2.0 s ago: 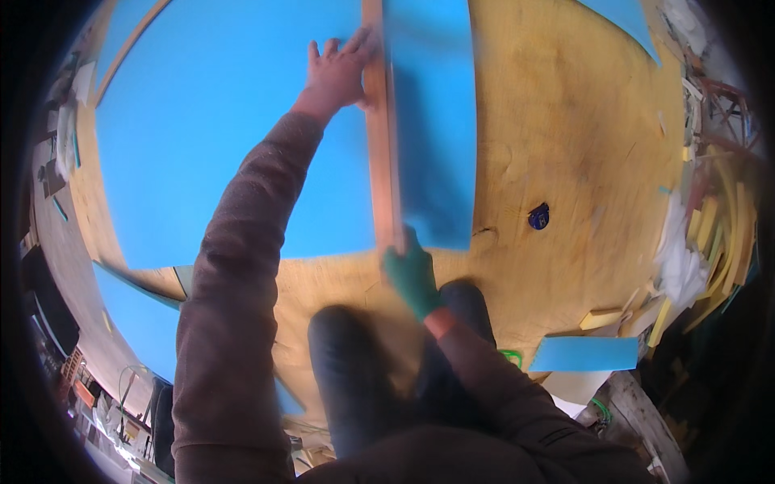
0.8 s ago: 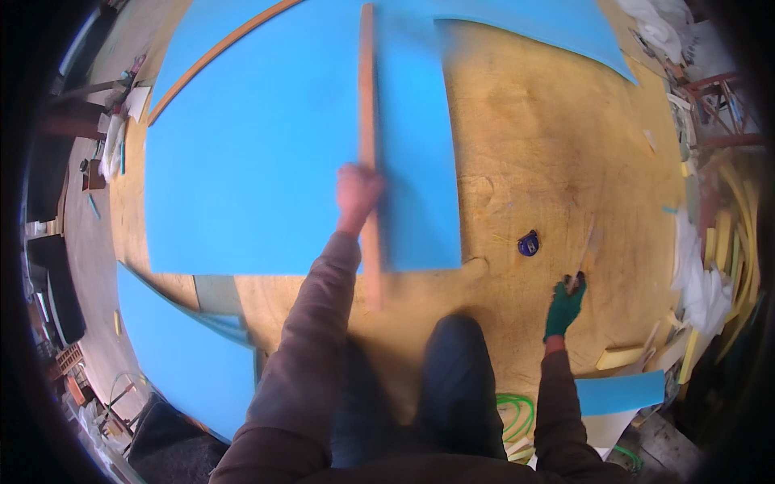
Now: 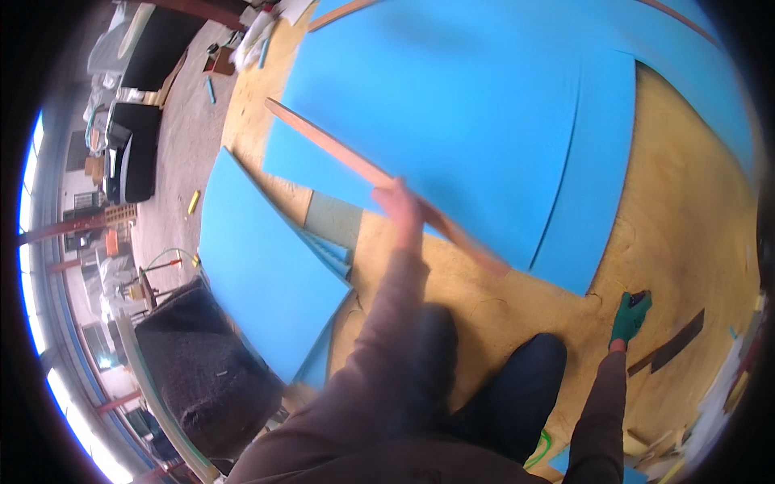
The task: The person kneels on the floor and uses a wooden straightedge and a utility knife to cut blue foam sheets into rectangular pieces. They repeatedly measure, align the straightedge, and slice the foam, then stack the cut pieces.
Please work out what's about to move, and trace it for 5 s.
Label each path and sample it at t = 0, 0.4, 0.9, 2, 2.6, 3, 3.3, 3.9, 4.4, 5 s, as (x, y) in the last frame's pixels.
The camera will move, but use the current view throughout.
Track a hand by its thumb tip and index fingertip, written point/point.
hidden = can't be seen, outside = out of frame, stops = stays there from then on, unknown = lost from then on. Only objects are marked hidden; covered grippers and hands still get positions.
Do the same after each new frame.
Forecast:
short wooden straightedge: (385, 184) (409, 168) (411, 170) (669, 354) (671, 368) stops
long wooden straightedge: (354, 6) (354, 6) (354, 6) (354, 6) (354, 6) (354, 6) (354, 6) outside outside (545, 88)
left hand: (399, 178)/(390, 185) (415, 155)/(409, 168) (425, 162)/(425, 174) (430, 236)/(426, 228) (340, 272)/(333, 257) (346, 244)/(338, 233) (414, 138)/(413, 114) outside (462, 11)/outside (348, 130)/(352, 107)
right hand: (629, 293)/(647, 290) (630, 293)/(643, 290) (629, 296)/(645, 292) (647, 379)/(640, 374) (634, 396)/(627, 394) (629, 266)/(642, 259) (572, 108)/(599, 102) (573, 115)/(599, 111) (572, 107)/(598, 106) (591, 206)/(611, 193)

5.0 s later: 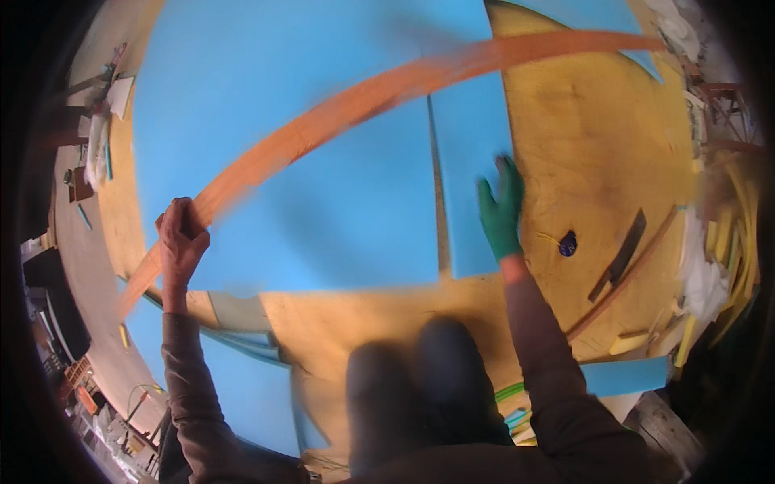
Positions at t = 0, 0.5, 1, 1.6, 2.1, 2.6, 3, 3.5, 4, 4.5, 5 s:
long wooden straightedge: (375, 94) (388, 184) (428, 182) (429, 184) (376, 189) (336, 201) (198, 232) stops
long knife with wooden handle: (624, 255) (624, 255) (624, 255) (618, 258) (602, 283) (539, 350) stops
blue tape measure: (568, 243) (568, 239) (565, 252) (588, 299) (571, 339) (522, 337) (343, 347) (347, 376) (326, 444) (325, 465) (310, 473)
left hand: (200, 233)/(191, 208) (261, 234)/(257, 195) (275, 206)/(279, 188) (257, 208)/(259, 186) (269, 211)/(271, 186) (298, 220)/(292, 196) (325, 329)/(346, 315) (349, 389)/(326, 366) (336, 439)/(319, 442) (323, 467)/(315, 453) (309, 480)/(310, 466)
right hand: (481, 181)/(498, 158) (556, 239)/(572, 232) (557, 259)/(567, 244) (584, 288)/(585, 297) (570, 321)/(566, 329) (530, 319)/(518, 317) (345, 345)/(338, 322) (345, 365)/(347, 364) (338, 443)/(325, 428) (335, 466)/(321, 458) (319, 467)/(291, 465)

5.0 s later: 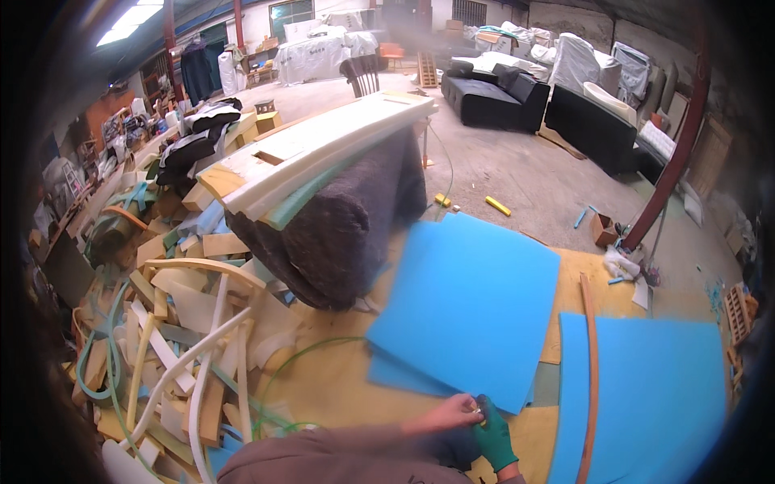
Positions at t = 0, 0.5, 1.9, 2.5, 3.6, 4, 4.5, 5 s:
long wooden straightedge: (593, 369) (593, 369) (593, 369) (593, 369) (593, 369) (593, 369) (579, 437) (586, 422)
blue tape measure: (481, 414) (503, 414) (460, 182) (459, 183) (511, 456) (501, 394) (486, 355) (492, 362)
left hand: (484, 413)/(476, 412) (414, 343)/(418, 351) (356, 408)/(333, 399) (356, 411)/(331, 400) (527, 438)/(520, 443) (521, 386)/(514, 393) (498, 352)/(491, 355) (503, 358)/(495, 358)
right hand: (473, 421)/(484, 395) (495, 424)/(502, 409) (454, 181)/(461, 184) (455, 182)/(463, 186) (509, 452)/(515, 453) outside outside outside

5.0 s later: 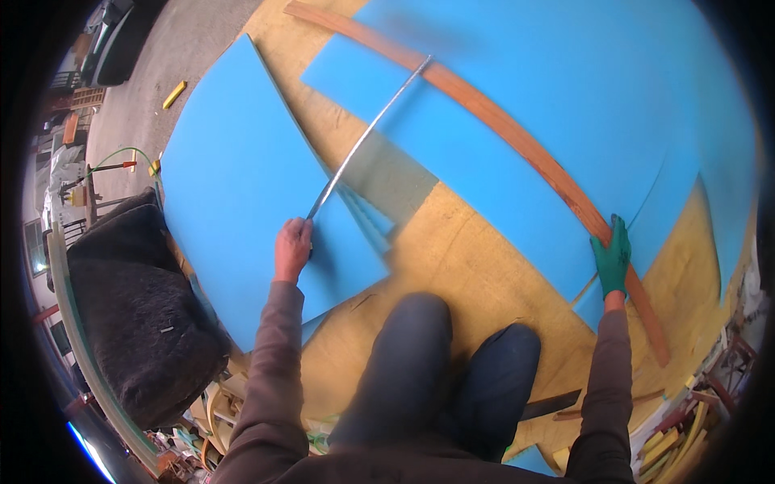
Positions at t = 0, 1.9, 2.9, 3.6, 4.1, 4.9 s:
long wooden straightedge: (523, 143) (533, 147) (536, 125) (538, 132) (539, 132) (542, 139)
blue tape measure: (305, 243) (354, 177) (361, 167) (356, 171) stops
left hand: (307, 222)/(303, 232) (359, 154)/(361, 158) (363, 147)/(365, 152) (360, 148)/(364, 153) (361, 147)/(365, 152) (354, 145)/(357, 148)
right hand: (598, 237)/(614, 216) (618, 271)/(629, 248) (627, 246)/(638, 226) (624, 252)/(635, 231) (622, 252)/(634, 231) (617, 251)/(632, 233)

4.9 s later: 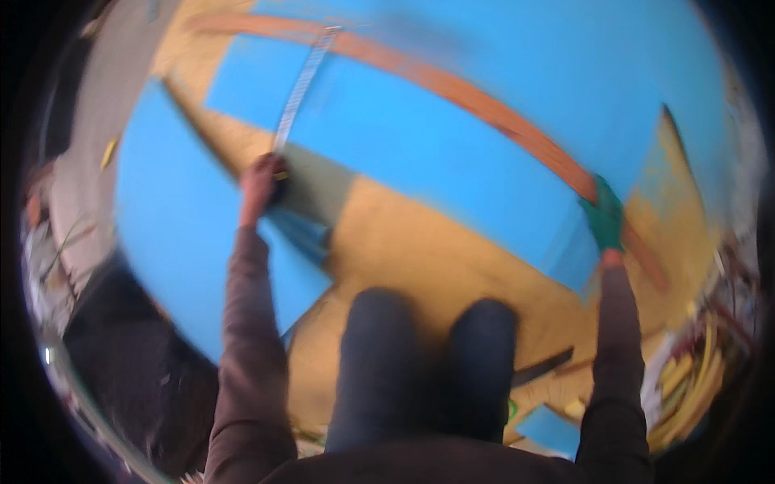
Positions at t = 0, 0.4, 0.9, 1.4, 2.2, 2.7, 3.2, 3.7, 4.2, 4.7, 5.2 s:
long wooden straightedge: (470, 98) (498, 119) (513, 129) (515, 131) (521, 134) (511, 125) (511, 125) (474, 106) (404, 77) (392, 70) (393, 64)
long knife with wooden handle: (540, 368) (540, 368) (540, 368) (540, 368) (540, 368) (528, 369) (536, 383) (605, 364) outside (260, 5) (234, 6)
blue tape measure: (277, 180) (383, 256) (475, 288) (476, 288) (477, 291) (264, 288) (255, 290) stops
left hand: (273, 158)/(278, 158) (385, 227)/(393, 234) (479, 262)/(481, 269) (479, 262)/(480, 268) (472, 266)/(477, 271) (257, 268)/(261, 271) (261, 216)/(234, 198) (401, 80)/(339, 45) (409, 84)/(350, 49) (414, 88)/(357, 51) (401, 70)/(361, 47)
right hand: (582, 200)/(596, 177) (575, 195)/(589, 174) (572, 191)/(585, 169) (571, 189)/(585, 167) (578, 198)/(596, 179) (483, 377)/(476, 386) (495, 395)/(489, 399) (565, 380)/(556, 382) (412, 43)/(417, 42) (326, 32)/(348, 28) (286, 20)/(299, 24)

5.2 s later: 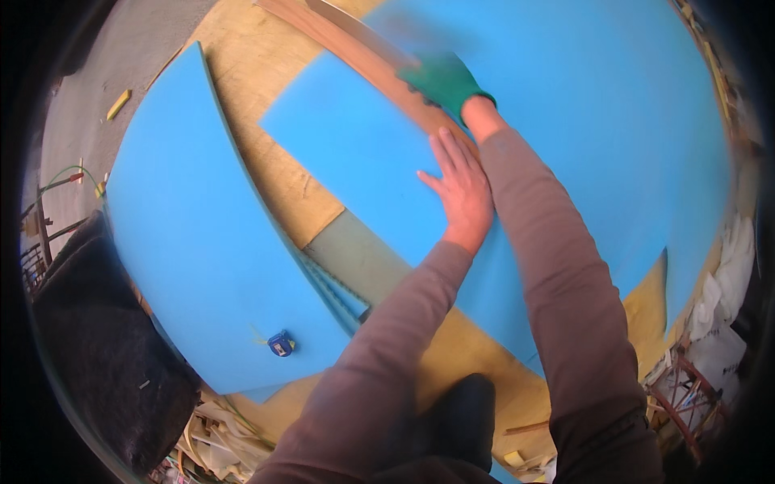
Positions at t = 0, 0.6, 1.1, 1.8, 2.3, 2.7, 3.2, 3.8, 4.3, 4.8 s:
long wooden straightedge: (466, 148) (491, 190) (519, 223) (531, 259) (532, 258) (533, 252) (537, 242) (559, 201) (564, 201) (591, 273)
long knife with wooden handle: (363, 34) (437, 88) (548, 220) (578, 304) (593, 329) (597, 385) (583, 390) stops
blue tape measure: (281, 344) (281, 344) (281, 344) (281, 344) (281, 344) (281, 344) (281, 344) (281, 344) (281, 344) (279, 327)
rectangular blue foam piece: hidden hidden (441, 248) (441, 248) (441, 248) (441, 248) (441, 235) (437, 228) (429, 261) (438, 263)
left hand: (483, 174)/(457, 136) (485, 183)/(450, 134) (470, 188)/(432, 125) (456, 174)/(418, 115) (458, 173)/(419, 115) (451, 174)/(416, 127) (406, 224)/(393, 220) (399, 247)/(394, 233) (393, 315)/(393, 316) (294, 325)/(276, 310)
right hand: (399, 70)/(406, 77) (463, 134)/(462, 129) (552, 262)/(552, 247) (600, 342)/(599, 332) (611, 369)/(613, 361) (566, 398)/(571, 398) (551, 285)/(573, 266) (566, 246)/(587, 232) (566, 255)/(581, 239) (469, 362)/(475, 342)

